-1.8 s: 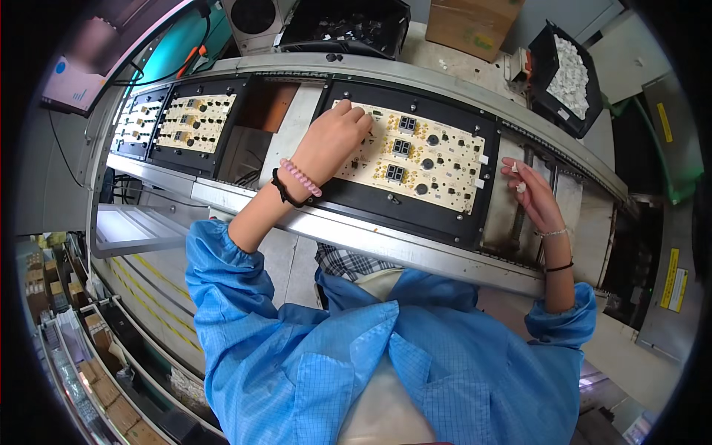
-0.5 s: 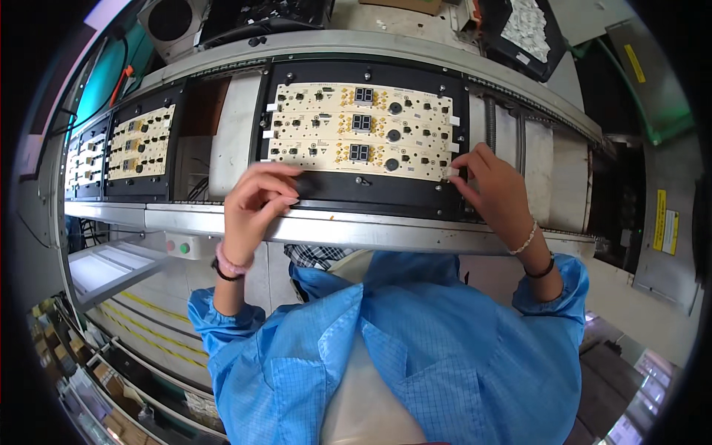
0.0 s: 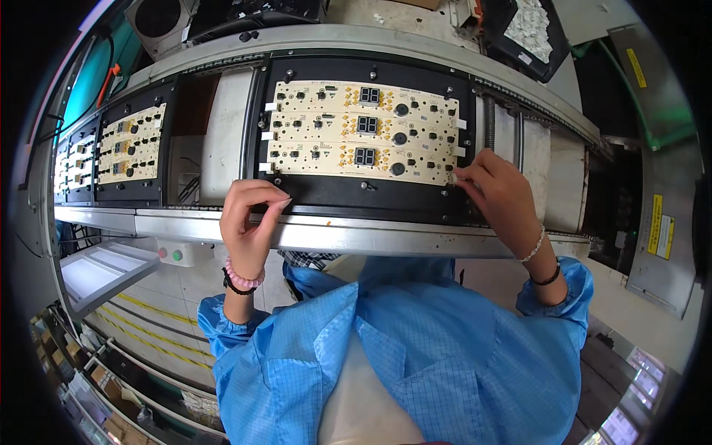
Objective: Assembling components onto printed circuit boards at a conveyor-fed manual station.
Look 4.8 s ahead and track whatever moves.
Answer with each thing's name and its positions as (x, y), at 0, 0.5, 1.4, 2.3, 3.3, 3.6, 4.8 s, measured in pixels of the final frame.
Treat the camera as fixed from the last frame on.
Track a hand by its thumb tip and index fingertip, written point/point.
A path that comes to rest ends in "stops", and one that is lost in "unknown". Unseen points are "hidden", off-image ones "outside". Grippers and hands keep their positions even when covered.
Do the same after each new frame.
left hand: (283, 200)/(277, 193) (279, 202)/(273, 195) (316, 156)/(315, 147) (319, 144)/(317, 137) (294, 146)/(275, 99) (291, 183)/(268, 126) (235, 203)/(241, 153)
right hand: (464, 182)/(466, 176) (468, 182)/(467, 173) (482, 129)/(479, 130) (479, 133)/(481, 132) (461, 149)/(458, 115) (468, 174)/(462, 140) (386, 190)/(371, 152)

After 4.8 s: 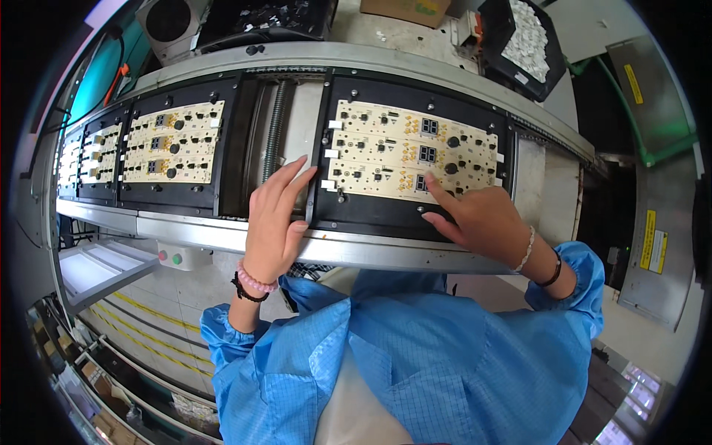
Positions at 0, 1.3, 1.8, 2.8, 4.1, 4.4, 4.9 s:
small white connector: hidden hidden (438, 163) (428, 180) (302, 137) (249, 152) (255, 152)
handful of small black components: hidden hidden hidden (247, 24) (155, 79) (154, 82) (150, 76)
left hand: (310, 216)/(309, 167) (315, 227)/(310, 187) (310, 203)/(306, 179) (246, 26)/(250, 22) (147, 80)/(157, 80) (147, 83)/(156, 82) (141, 82)/(157, 70)
right hand: (437, 212)/(426, 178) (448, 148)/(433, 131) (441, 170)/(438, 145) (440, 151)/(419, 171) (307, 145)/(299, 130) (262, 157)/(249, 141) (265, 156)/(260, 153)

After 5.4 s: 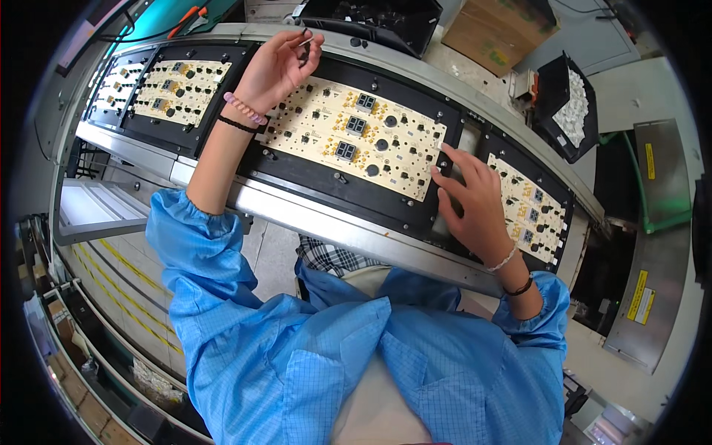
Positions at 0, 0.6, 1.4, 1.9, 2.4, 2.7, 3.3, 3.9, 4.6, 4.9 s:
small white connector: (435, 170) hidden hidden hidden hidden hidden hidden (449, 172) stops
small white connector: hidden hidden hidden hidden hidden hidden hidden (521, 153) (489, 169) (440, 195)
handful of small black components: (306, 47) (314, 37) hidden hidden hidden hidden hidden hidden (325, 73) (296, 80)
left hand: (296, 32)/(311, 36) (306, 39)/(319, 35) (342, 26)/(362, 23) (324, 19)/(321, 31) (328, 23)/(317, 39) (336, 29)/(334, 40) (328, 56)/(326, 50) (347, 86)/(346, 83) (323, 66)/(342, 60) (292, 77)/(305, 72)
right hand: (445, 193)/(437, 176) (412, 201)/(410, 186) (582, 143)/(590, 127) (565, 69)/(562, 67) (569, 63)/(563, 66) (571, 66)/(565, 72) (539, 134)/(534, 141) (528, 151)/(514, 136) (492, 171)/(489, 164) (440, 203)/(449, 194)

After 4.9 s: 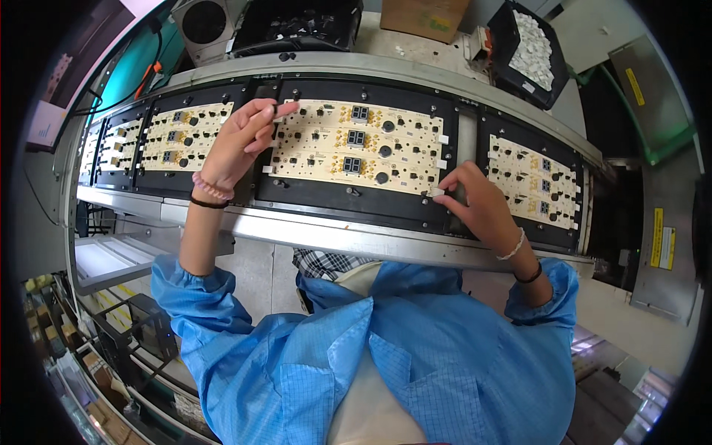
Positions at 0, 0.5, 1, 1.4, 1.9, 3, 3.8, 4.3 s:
handful of small black components: (275, 110) (265, 117) (314, 124) (324, 128) (318, 131) hidden (287, 123) (317, 151)
left hand: (269, 108)/(282, 101) (256, 118)/(270, 108) (308, 127)/(310, 120) (319, 128)/(318, 122) (314, 129)/(315, 123) (278, 118)/(298, 99) (281, 123)/(302, 113) (311, 156)/(313, 148)
right hand: (441, 199)/(448, 189) (442, 197)/(450, 189) (440, 194)/(448, 187) (470, 167)/(467, 165) (471, 159)/(466, 155) (476, 148)/(466, 149) (507, 134)/(500, 122) (501, 131)/(494, 124)

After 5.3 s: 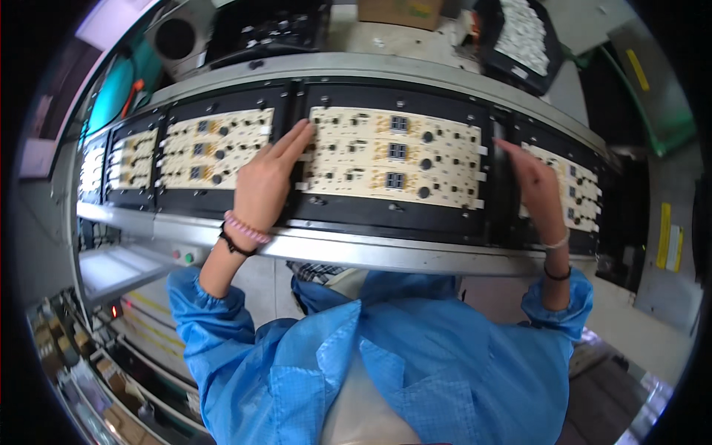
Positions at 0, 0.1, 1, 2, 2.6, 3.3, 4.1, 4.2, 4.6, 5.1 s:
small white connector: hidden hidden hidden hidden hidden (300, 116) (262, 115) (258, 113) (274, 130) (274, 155)
small white connector: hidden hidden hidden hidden hidden (325, 116) (293, 122) (287, 126) hidden hidden
left hand: (280, 163)/(311, 125) (278, 164)/(309, 125) (281, 194)/(307, 155) (220, 220)/(240, 196) (233, 266)/(237, 264) (182, 129)/(184, 120) (196, 121)/(196, 113) (196, 121)/(197, 115) (189, 120)/(186, 105) (175, 117)/(177, 108)
right hand: (513, 156)/(504, 137) (491, 172)/(488, 146) (488, 209)/(482, 178) (415, 166)/(404, 149) (400, 108)/(404, 119) (305, 97)/(299, 116) (266, 108)/(268, 116) (259, 108)/(262, 114) (286, 133)/(283, 123) (285, 156)/(280, 143)

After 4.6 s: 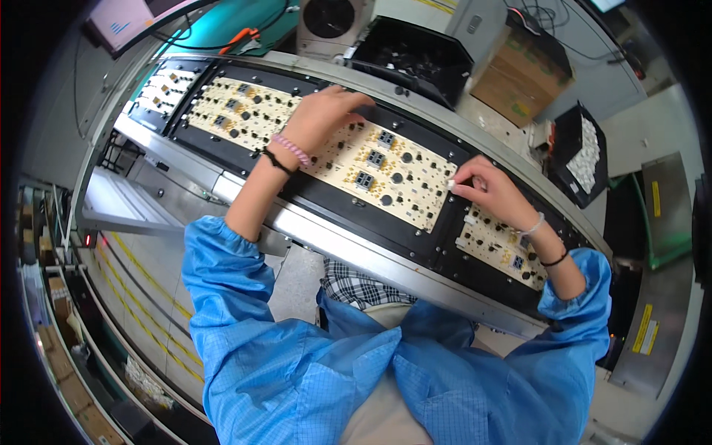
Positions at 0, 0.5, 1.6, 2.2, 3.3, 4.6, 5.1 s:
small white connector: (452, 184) (446, 205) hidden hidden (449, 207) stops
small white connector: hidden hidden (529, 223) (526, 213) (439, 231) stops
small black component: hidden hidden hidden hidden (324, 73) (340, 126) (338, 165)
left hand: (362, 116)/(369, 101) (354, 104)/(363, 98) (410, 68)/(401, 69) (412, 50)/(414, 51) (312, 74)/(329, 71) (333, 132)/(341, 125) (335, 161)/(339, 157)
right hand: (459, 192)/(457, 181) (450, 209)/(457, 199) (534, 223)/(524, 205) (534, 214)/(522, 202) (443, 239)/(449, 230) (482, 203)/(477, 195) unknown

